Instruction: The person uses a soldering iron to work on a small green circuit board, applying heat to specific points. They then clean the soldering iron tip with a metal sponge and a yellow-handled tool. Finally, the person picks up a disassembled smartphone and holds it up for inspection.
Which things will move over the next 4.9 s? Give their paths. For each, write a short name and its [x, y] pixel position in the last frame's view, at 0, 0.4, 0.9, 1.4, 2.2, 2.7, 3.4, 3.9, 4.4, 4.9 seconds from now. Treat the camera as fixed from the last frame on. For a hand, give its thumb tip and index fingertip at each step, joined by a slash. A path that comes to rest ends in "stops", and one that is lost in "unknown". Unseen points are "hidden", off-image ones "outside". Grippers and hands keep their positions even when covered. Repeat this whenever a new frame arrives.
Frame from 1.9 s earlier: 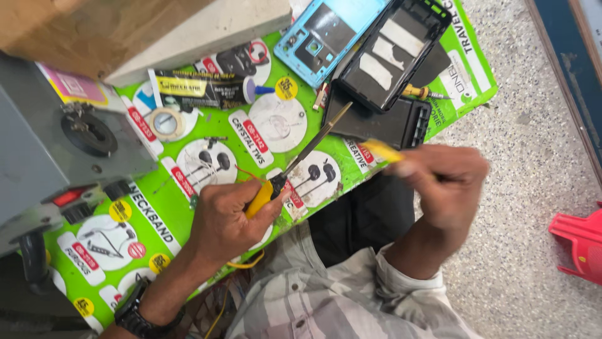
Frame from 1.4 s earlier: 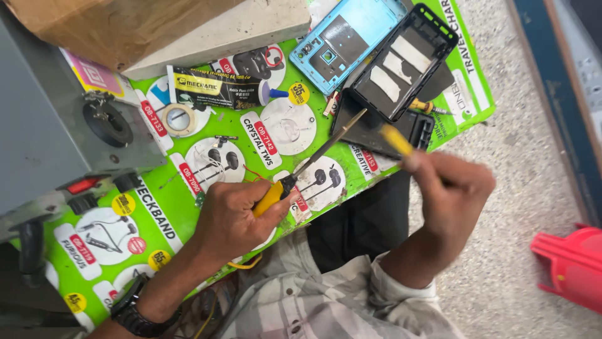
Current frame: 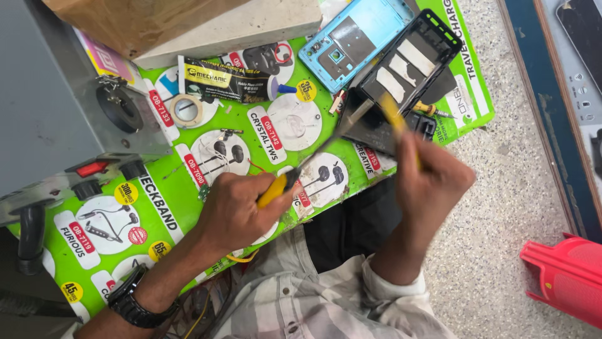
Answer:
yellow-handled soldering iron: [284, 182] [282, 182] [284, 179] [283, 183] [282, 186] [282, 191] [277, 193] [278, 194] stops
yellow utility knife: [399, 127] [407, 138] [387, 147] [426, 148] [393, 161] [396, 171] [366, 166] [392, 173] [401, 170] [404, 166]
left hand: [295, 193]/[262, 207] [293, 192]/[264, 207] [288, 191]/[271, 194] [288, 195]/[272, 195] [279, 195]/[274, 197] [278, 200]/[270, 208] [289, 215]/[261, 216] [285, 212]/[255, 218] [282, 210]/[260, 216] [283, 214]/[261, 215]
right hand: [404, 135]/[412, 135] [403, 146]/[407, 147] [385, 152]/[389, 149] [412, 140]/[414, 144] [389, 153]/[393, 155] [388, 158]/[392, 157] [374, 171]/[378, 164] [385, 168]/[392, 163] [394, 166]/[403, 162] [398, 158]/[403, 153]

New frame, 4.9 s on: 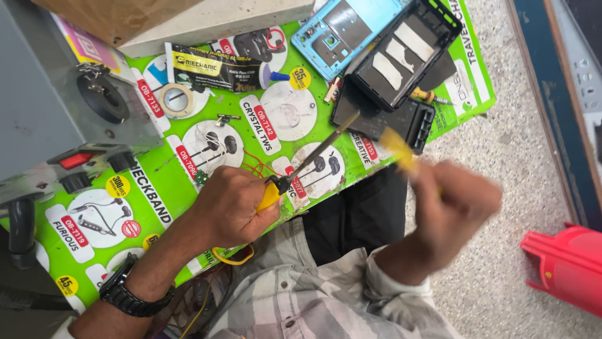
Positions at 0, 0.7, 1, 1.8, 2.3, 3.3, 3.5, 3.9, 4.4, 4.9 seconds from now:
yellow-handled soldering iron: [275, 188] [283, 188] [283, 185] [280, 183] [280, 178] [277, 193] [282, 194] [254, 151] [286, 156] [389, 121]
yellow utility knife: [404, 158] [402, 122] [421, 117] [399, 127] [455, 91] [439, 74] [428, 77] [429, 103] stops
small green circuit board with red wires: [201, 177] [201, 177] [201, 177] [201, 177] [201, 177] [201, 177] [201, 177] [201, 177] [201, 177] [216, 193]
left hand: [276, 205]/[254, 205] [279, 204]/[258, 204] [280, 202]/[261, 203] [280, 200]/[258, 202] [281, 194]/[263, 196] [285, 208]/[266, 202] [292, 208]/[275, 191] [264, 167]/[272, 172] [292, 194]/[276, 192] [209, 143]/[199, 144]
right hand: [398, 151]/[403, 145] [413, 139]/[412, 146] [423, 145]/[424, 149] [401, 141]/[403, 142] [460, 100]/[450, 106] [442, 95]/[458, 87] [430, 99]/[439, 88] [293, 181]/[294, 164] [288, 203]/[291, 169] [426, 133]/[404, 120]

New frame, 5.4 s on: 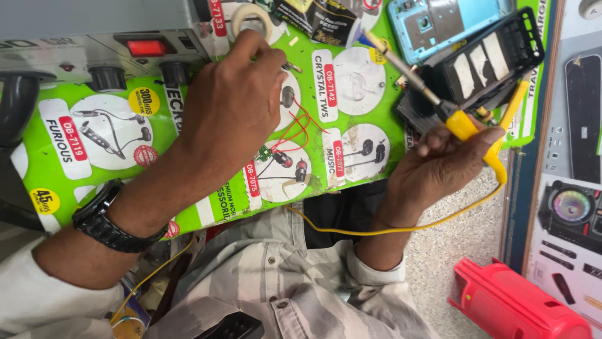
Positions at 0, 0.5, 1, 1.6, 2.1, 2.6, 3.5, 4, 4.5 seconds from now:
yellow-handled soldering iron: [456, 121] [423, 117] stops
left hand: [283, 81]/[276, 71] [281, 100]/[280, 85] [280, 104]/[281, 76] [277, 111]/[281, 83] [280, 109]/[282, 83] [277, 106]/[279, 88] [278, 106]/[278, 87] [280, 103]/[279, 87] [283, 104]/[279, 91]
right hand: [502, 141]/[476, 120] [471, 113]/[451, 126] [460, 105]/[436, 121] [458, 106]/[436, 123] [458, 107]/[438, 126] [460, 107]/[441, 127] [457, 105]/[439, 126] stops

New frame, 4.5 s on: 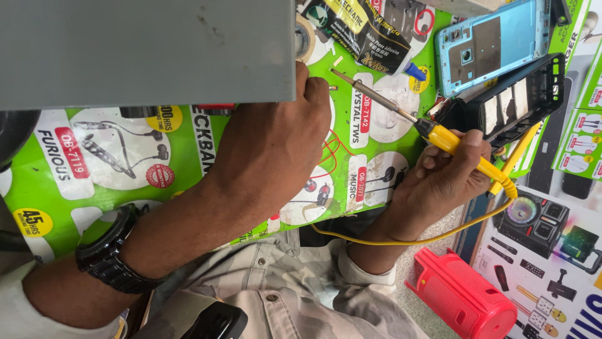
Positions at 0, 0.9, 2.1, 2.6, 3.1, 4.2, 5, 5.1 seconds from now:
yellow-handled soldering iron: [437, 135] [444, 148] [431, 168] stops
right hand: [480, 135]/[455, 147] [487, 154]/[461, 166] [474, 178]/[451, 182] [469, 172]/[446, 179] stops

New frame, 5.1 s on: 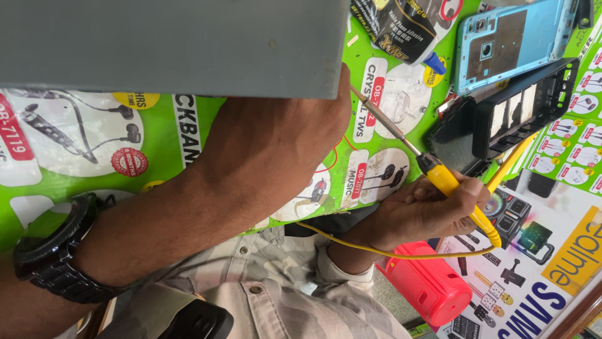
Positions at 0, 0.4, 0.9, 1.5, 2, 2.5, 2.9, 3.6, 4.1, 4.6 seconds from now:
yellow-handled soldering iron: [436, 173] [435, 173] [438, 175] [437, 170] [439, 168] [439, 170] [436, 169] [439, 172] [413, 171] [467, 184]
small green circuit board with red wires: hidden hidden hidden hidden hidden hidden hidden hidden [287, 194] [238, 165]
left hand: [305, 103]/[308, 101] [308, 104]/[309, 102] [307, 101]/[306, 100] [308, 102]/[307, 103] [306, 105]/[309, 101] [311, 103]/[312, 100] [310, 103]/[312, 98] [309, 99]/[310, 91] [331, 114]/[333, 106] [299, 113]/[297, 107]
right hand: [480, 186]/[451, 190] [482, 186]/[449, 190] [482, 187]/[449, 190] [479, 180]/[452, 186] [483, 179]/[453, 182] [481, 179]/[454, 184] [479, 181]/[452, 185] [485, 185]/[459, 187] [449, 174]/[438, 183] [480, 206]/[473, 196]

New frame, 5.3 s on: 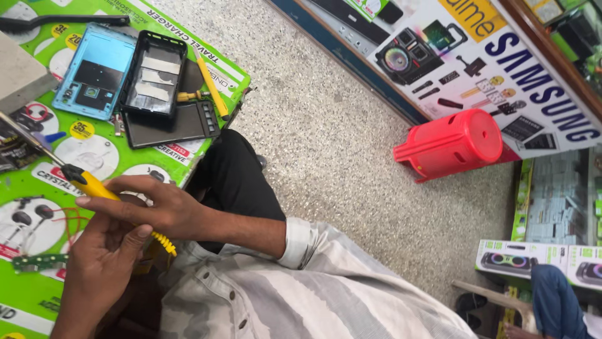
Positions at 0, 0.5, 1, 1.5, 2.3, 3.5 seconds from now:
yellow-handled soldering iron: [85, 181] [47, 209] outside outside hidden hidden
left hand: [145, 228]/[139, 210] [117, 254]/[98, 245] outside outside outside outside
right hand: [112, 218]/[79, 196] [86, 222]/[80, 201] [92, 206]/[59, 204] [194, 168]/[181, 164] [90, 312]/[72, 328] outside

